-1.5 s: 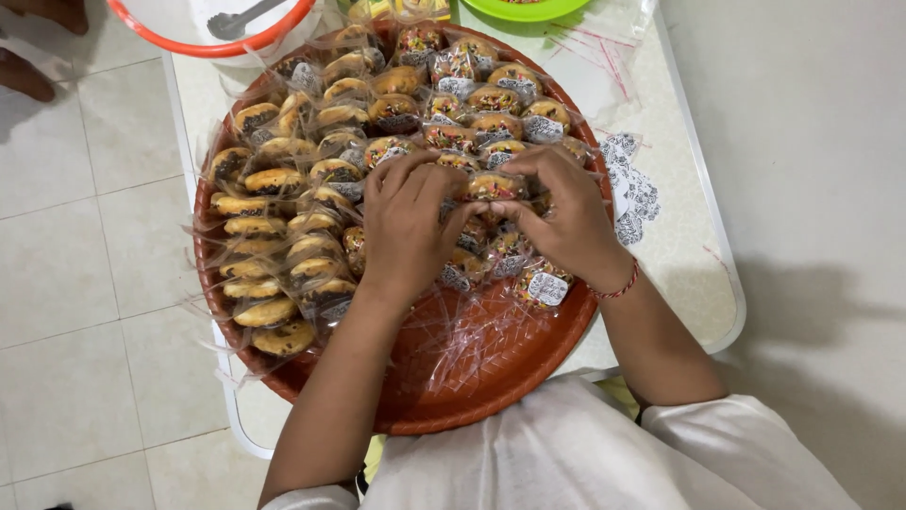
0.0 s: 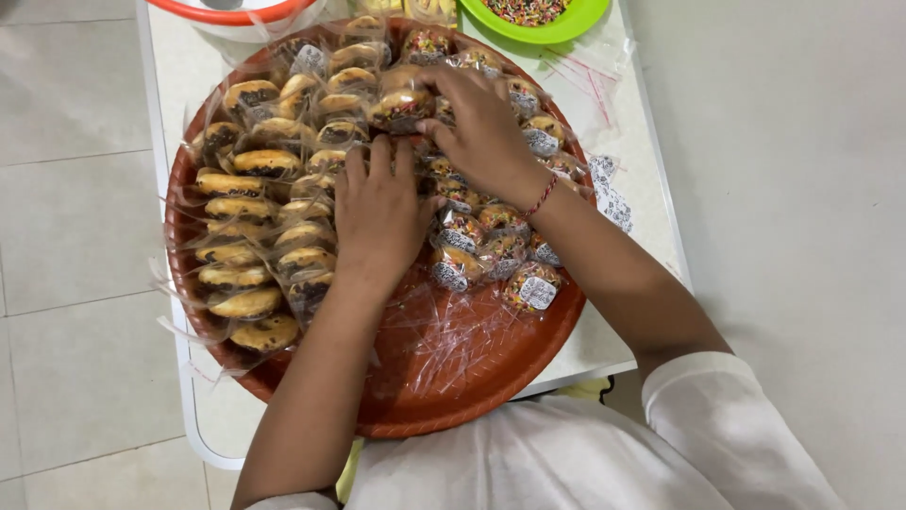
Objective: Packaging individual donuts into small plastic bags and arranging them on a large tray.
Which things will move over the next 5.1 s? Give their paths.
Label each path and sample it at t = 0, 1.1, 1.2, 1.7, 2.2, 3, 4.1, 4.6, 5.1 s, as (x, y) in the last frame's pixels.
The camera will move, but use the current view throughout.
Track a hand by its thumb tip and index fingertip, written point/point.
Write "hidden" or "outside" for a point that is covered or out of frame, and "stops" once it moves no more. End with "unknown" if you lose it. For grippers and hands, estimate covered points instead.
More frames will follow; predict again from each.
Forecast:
bagged sprinkle donut: (402, 108) (403, 132) stops
bagged sprinkle donut: (405, 108) (405, 108) (405, 108) (403, 104) (475, 138) (503, 219) (495, 222) (507, 241) (502, 242)
left hand: (441, 201)/(403, 139) (447, 191)/(404, 134) (452, 188)/(404, 135) (447, 186)/(413, 141) (445, 159)/(424, 133) (489, 193)/(493, 188) (480, 186)/(472, 170) (512, 214)/(511, 210) (509, 209)/(497, 191)
right hand: (420, 129)/(415, 82) (472, 141)/(468, 116) (471, 132)/(471, 107) (422, 107)/(428, 98) (517, 97)/(513, 94) (538, 197)/(540, 192) (523, 202)/(530, 215) (550, 184)/(543, 183) (510, 216)/(511, 206)

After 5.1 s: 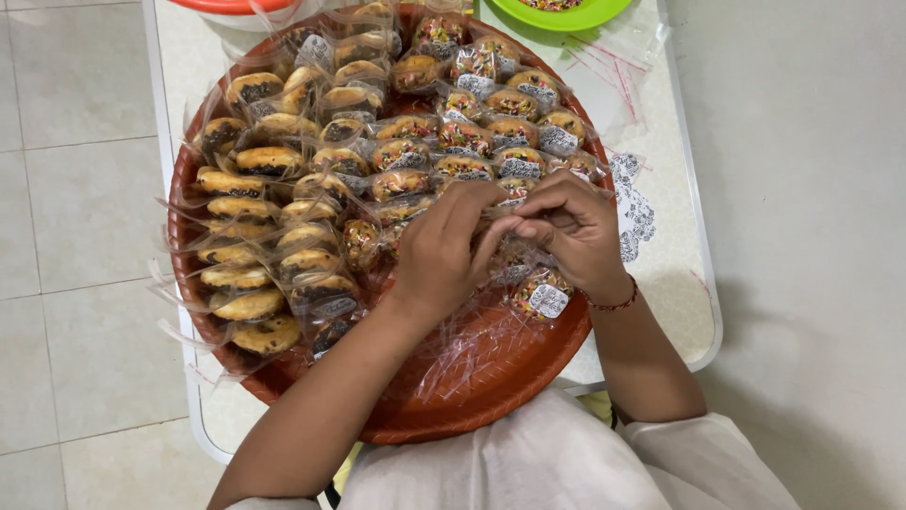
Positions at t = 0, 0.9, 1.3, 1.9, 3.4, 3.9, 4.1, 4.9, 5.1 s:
bagged sprinkle donut: (510, 248) (456, 186) (474, 203) (478, 205) (514, 209) (510, 213) (510, 215) (516, 210) (519, 209)
left hand: (516, 215)/(503, 196) (419, 165)/(421, 167) (450, 182)/(449, 181) (452, 181)/(453, 181) (478, 195)/(473, 194) (473, 194)/(500, 187) (474, 195)/(505, 180) (483, 197)/(512, 178) (503, 211)/(520, 181)
right hand: (517, 221)/(520, 210) (570, 211)/(569, 206) (533, 248)/(527, 242) (533, 230)/(526, 228) (558, 183)/(585, 179) (554, 190)/(537, 197) (552, 185)/(532, 188) (537, 206)/(533, 182) (546, 201)/(538, 176)

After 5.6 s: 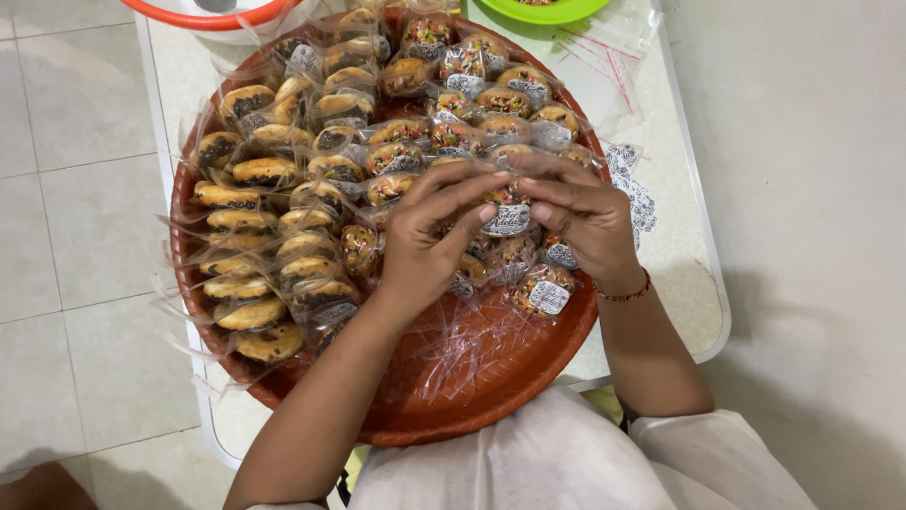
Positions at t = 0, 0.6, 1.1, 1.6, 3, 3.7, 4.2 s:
bagged sprinkle donut: (507, 205) (504, 197) (503, 192) (501, 183) (505, 193) (514, 120) (401, 98)
left hand: (489, 207)/(498, 176) (489, 204)/(487, 164) (494, 214)/(485, 146) (486, 206)/(480, 151) (488, 213)/(481, 181) (488, 201)/(426, 132) (486, 202)/(426, 138)
right hand: (529, 207)/(520, 186) (522, 203)/(521, 163) (503, 214)/(529, 145) (501, 204)/(522, 143) (510, 203)/(523, 172) (531, 150)/(539, 104) (434, 111)/(412, 76)

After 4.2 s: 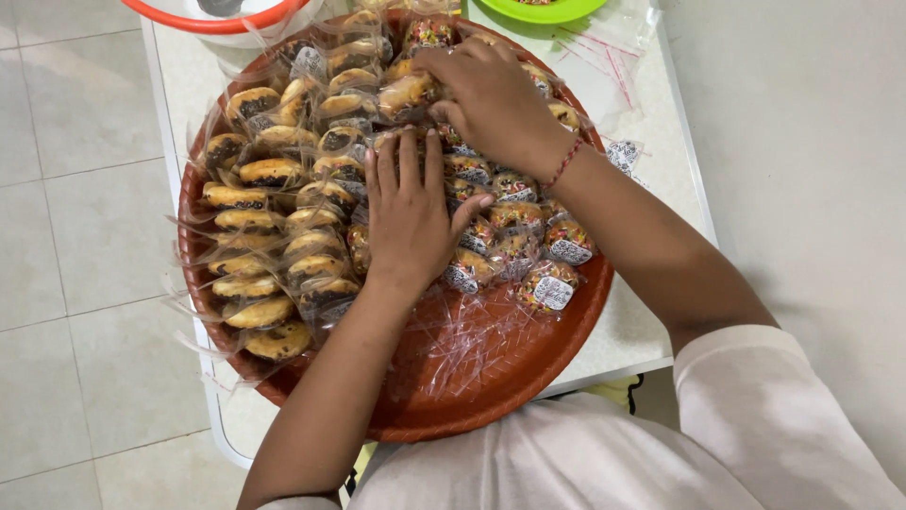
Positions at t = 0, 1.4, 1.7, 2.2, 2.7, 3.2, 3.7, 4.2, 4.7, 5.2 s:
bagged sprinkle donut: (405, 69) (412, 44) (492, 91) (507, 188) (499, 206) (503, 215) (511, 216) (507, 218) (503, 213) (493, 244)
left hand: (490, 196)/(431, 135) (495, 200)/(434, 131) (459, 173)/(450, 143) (464, 185)/(453, 155) (463, 189)/(464, 182) (463, 188)/(443, 171) (469, 196)/(482, 185) (472, 191)/(475, 193) (458, 182)/(457, 148) (490, 197)/(507, 212)
right hand: (438, 108)/(416, 74) (435, 17)/(431, 24) (535, 57)/(540, 62) (552, 159)/(554, 160) (524, 194)/(525, 197) (535, 190)/(532, 200) (539, 187)/(536, 196) (535, 189)/(533, 201) (540, 190)/(534, 200) (544, 169)/(528, 177)

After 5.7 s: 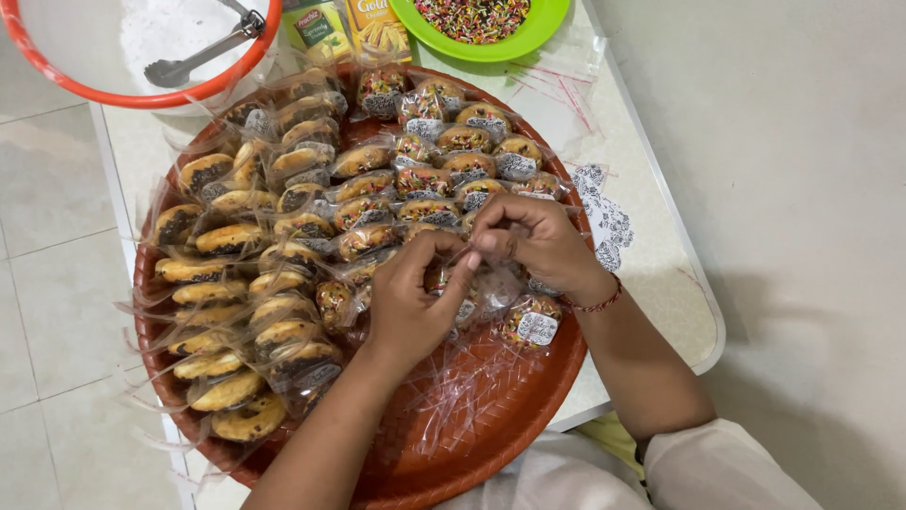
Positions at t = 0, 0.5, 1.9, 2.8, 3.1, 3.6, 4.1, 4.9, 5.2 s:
bagged sprinkle donut: (456, 295) (456, 294) (424, 253) (447, 262) (459, 243) (468, 242) (466, 246) (462, 250) (466, 240)
left hand: (476, 254)/(468, 249) (470, 249)/(470, 252) (379, 235)/(382, 234) (408, 239)/(408, 234) (403, 233)/(414, 217) (427, 230)/(426, 225) (444, 230)/(432, 234) (418, 228)/(430, 241) (438, 240)/(434, 215)
right hand: (474, 236)/(471, 238) (471, 236)/(468, 238) (509, 267)/(501, 264) (486, 239)/(482, 228) (497, 220)/(498, 220) (502, 207)/(504, 212) (499, 208)/(502, 215) (501, 222)/(474, 224) (501, 236)/(484, 205)

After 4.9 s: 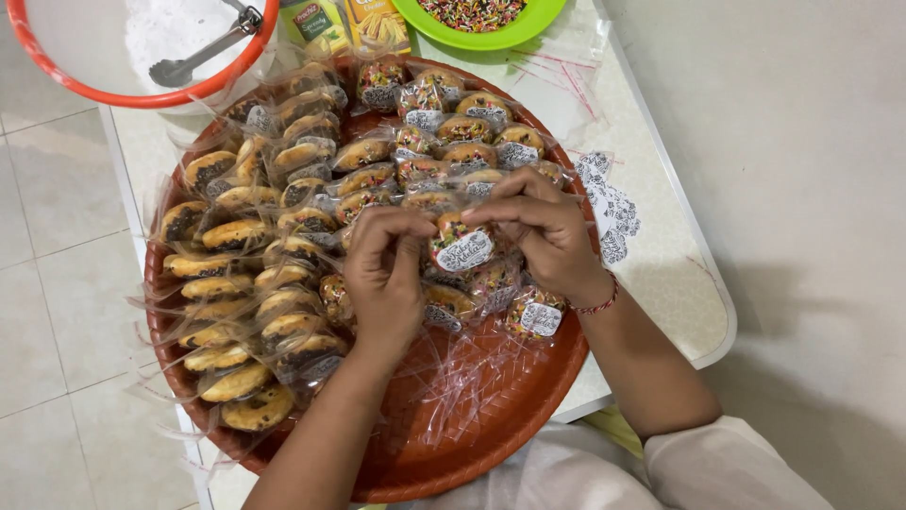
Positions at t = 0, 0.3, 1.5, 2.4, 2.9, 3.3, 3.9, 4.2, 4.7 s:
bagged sprinkle donut: (462, 241) (465, 231) (456, 220) (451, 223) (410, 102) (353, 111) (366, 116) stops
bagged sprinkle donut: (379, 84) (379, 84) (379, 84) (379, 84) (379, 84) (379, 84) (379, 84) (373, 76) (378, 20)
left hand: (416, 220)/(428, 232) (436, 231)/(431, 207) (462, 239)/(431, 218) (458, 242)/(426, 215) (407, 246)/(410, 214) (387, 250)/(384, 226) (400, 251)/(395, 233) (404, 252)/(397, 233) (412, 246)/(383, 224)
right hand: (499, 212)/(471, 215) (499, 226)/(481, 195) (475, 232)/(475, 195) (470, 256)/(468, 178) (431, 123)/(416, 78) (379, 119)/(362, 98) (408, 62)/(395, 25) (389, 70)/(403, 63) (418, 1)/(409, 10)

